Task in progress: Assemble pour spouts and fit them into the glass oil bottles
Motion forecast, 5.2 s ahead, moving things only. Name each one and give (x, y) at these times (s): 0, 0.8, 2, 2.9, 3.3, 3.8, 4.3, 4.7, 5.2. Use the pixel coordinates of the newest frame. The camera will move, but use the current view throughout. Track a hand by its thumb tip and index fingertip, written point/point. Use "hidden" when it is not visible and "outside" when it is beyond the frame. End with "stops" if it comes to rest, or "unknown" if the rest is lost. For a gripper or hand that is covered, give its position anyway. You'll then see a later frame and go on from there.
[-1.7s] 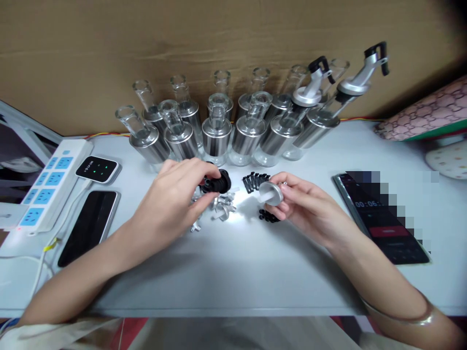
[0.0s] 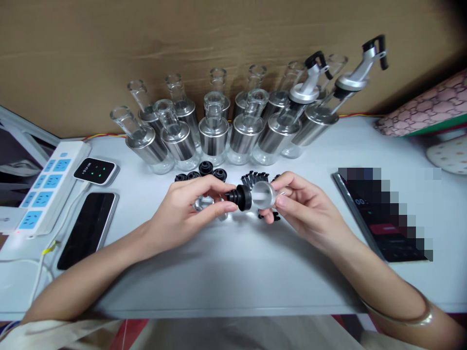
silver pour spout body: (263, 195) (261, 202) (257, 211) (248, 204) (249, 205) (243, 222) (243, 211) (243, 204) (249, 228)
black ribbed stopper: (239, 197) (241, 200) (243, 210) (247, 214) (247, 215) (243, 231) (243, 220) (242, 215) (247, 239)
left hand: (235, 204)/(233, 196) (235, 206)/(239, 195) (242, 220)/(240, 210) (248, 220)/(240, 208) (243, 223)/(241, 208) (238, 243)/(227, 224) (241, 230)/(232, 213) (243, 226)/(247, 202) (254, 249)/(265, 230)
right hand: (274, 198)/(272, 193) (276, 208)/(278, 202) (262, 215)/(269, 214) (251, 222)/(244, 202) (248, 226)/(243, 207) (248, 241)/(250, 231) (247, 227)/(241, 215) (245, 220)/(249, 210) (266, 211)/(261, 212)

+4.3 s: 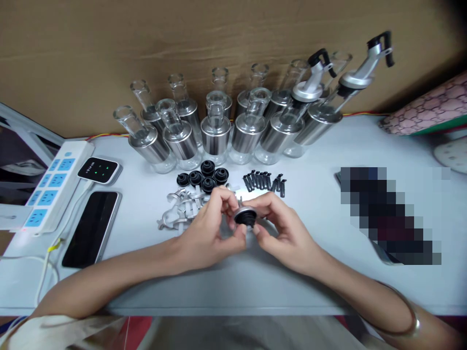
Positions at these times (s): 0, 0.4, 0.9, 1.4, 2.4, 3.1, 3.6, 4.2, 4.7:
silver pour spout body: (245, 210) (245, 203) (251, 227) (252, 223) (256, 226) (254, 228) (249, 228) (255, 246) (251, 228)
black ribbed stopper: (245, 219) (244, 214) (248, 238) (247, 234) (251, 237) (247, 239) (244, 241) (246, 256) (246, 243)
black spout lever: (282, 187) (282, 187) (282, 187) (283, 187) (264, 204) (263, 209) (259, 212) (270, 231) (259, 221)
left hand: (243, 229)/(234, 212) (245, 225)/(248, 201) (255, 248)/(267, 229) (248, 240)/(262, 231) (258, 250)/(263, 226) (255, 253)/(260, 229) (254, 259)/(253, 226) (254, 278)/(261, 243) (258, 262)/(259, 227)
right hand: (249, 226)/(243, 214) (247, 219)/(251, 209) (268, 211)/(263, 211) (291, 181)/(286, 180) (261, 201)/(260, 201) (259, 208)/(254, 203) (263, 222)/(256, 206) (266, 241)/(272, 221) (259, 229)/(260, 205)

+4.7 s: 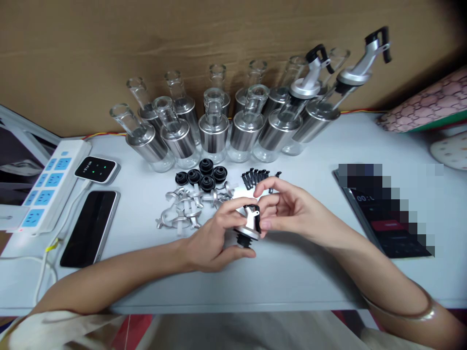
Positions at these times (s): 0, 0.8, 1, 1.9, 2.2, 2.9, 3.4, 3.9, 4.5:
silver pour spout body: (250, 226) (251, 224) (250, 222) (243, 226) (245, 232) (246, 212) (241, 210) (232, 218) (237, 223)
black ribbed stopper: (244, 240) (245, 236) (245, 233) (230, 231) (234, 237) (238, 226) (235, 219) (225, 224) (227, 231)
black spout lever: (258, 218) (263, 208) (260, 207) (258, 221) (256, 221) (250, 195) (250, 201) (255, 199) (252, 212)
left hand: (257, 259)/(258, 224) (254, 254)/(259, 222) (253, 252)/(258, 220) (240, 251)/(250, 225) (245, 257)/(252, 232) (248, 230)/(255, 215) (244, 226)/(245, 206) (235, 231)/(240, 209) (240, 239)/(253, 198)
right hand: (258, 227)/(259, 203) (264, 214)/(261, 201) (261, 221)/(260, 201) (256, 233)/(259, 211) (249, 244)/(235, 213) (249, 210)/(254, 204) (246, 213)/(253, 198) (257, 206)/(255, 197) (254, 212)/(252, 208)

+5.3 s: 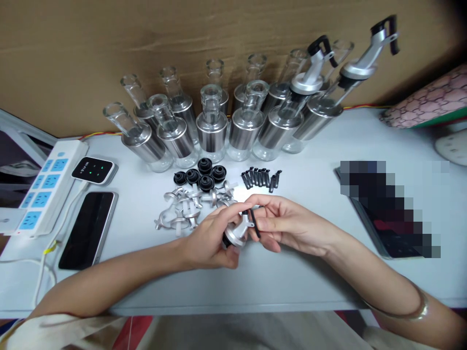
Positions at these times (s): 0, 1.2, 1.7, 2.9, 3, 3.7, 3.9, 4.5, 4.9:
silver pour spout body: (239, 231) (241, 230) (272, 195) (339, 85) (427, 67) (307, 160) (341, 119) (285, 156) (284, 168)
black ribbed stopper: (228, 240) (229, 234) (267, 210) hidden hidden hidden hidden (273, 180) (276, 186)
black spout lever: (253, 221) (258, 221) (284, 175) (326, 100) (428, 97) (317, 168) hidden (296, 119) hidden
glass oil bottle with steel sleeve: (245, 129) (245, 129) (245, 129) (257, 117) (269, 131) (247, 242) stops
left hand: (239, 246)/(255, 204) (244, 247)/(236, 193) (235, 237)/(240, 207) (265, 270)/(267, 246) (261, 271)/(266, 236) (255, 317)/(264, 267) (255, 317)/(265, 267) (251, 313)/(264, 268) (253, 309)/(263, 265)
right hand: (259, 222)/(244, 215) (260, 233)/(242, 228) (281, 187)/(264, 192) (286, 97)/(285, 92) (316, 92)/(328, 90) (266, 200)/(277, 192) (305, 89)/(289, 166) (238, 154)/(257, 150) unknown

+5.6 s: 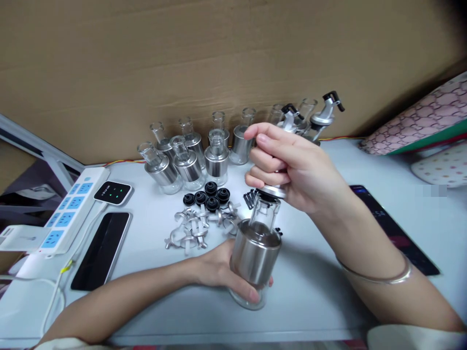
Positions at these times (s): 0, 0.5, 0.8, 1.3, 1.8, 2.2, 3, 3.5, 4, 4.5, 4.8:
silver pour spout body: (274, 191) (264, 195) (260, 202) (249, 185) (372, 89) (263, 130) (254, 132) stops
black ribbed stopper: (269, 198) (262, 202) (259, 209) (249, 199) (336, 114) (260, 144) (252, 143) stops
black spout lever: hidden hidden hidden (251, 170) (416, 36) (273, 112) (258, 118) stops
glass oil bottle with steel sleeve: (255, 254) (254, 255) (255, 262) (250, 250) (286, 167) (246, 164) stops
silver pour spout body: (228, 221) (228, 221) (228, 221) (228, 221) (228, 221) (228, 221) (228, 221) (227, 226) (239, 226) (247, 221) (244, 223)
left hand: (265, 311)/(269, 280) (267, 318)/(270, 286) (267, 329)/(273, 292) (265, 306)/(270, 272) (272, 325)/(274, 263) (272, 291)/(273, 267) (269, 266)/(267, 260) (268, 266)/(260, 268) (265, 261)/(258, 265) (255, 243)/(245, 213) (250, 242)/(241, 223)
right hand: (247, 137)/(249, 143) (238, 149)/(242, 156) (232, 159)/(238, 167) (235, 215)/(233, 181) (312, 129)/(341, 109) (248, 146)/(256, 118) (239, 181)/(242, 181) (236, 222)/(239, 224) (250, 226)/(247, 229) (257, 220)/(256, 223) (252, 225)/(249, 231)

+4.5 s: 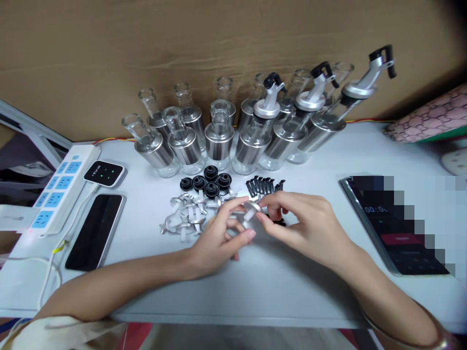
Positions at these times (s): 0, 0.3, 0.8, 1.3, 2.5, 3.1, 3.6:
left hand: (256, 234)/(247, 201) (250, 232)/(242, 212) (247, 233)/(243, 213) (245, 232)/(250, 219) (245, 230)/(246, 214) (245, 230)/(247, 214) (247, 237)/(252, 220)
right hand: (261, 210)/(259, 214) (255, 216)/(251, 222) (258, 200)/(252, 203) (267, 202)/(263, 204) (264, 205)/(261, 207) (261, 201)/(257, 192) (260, 201)/(261, 199)

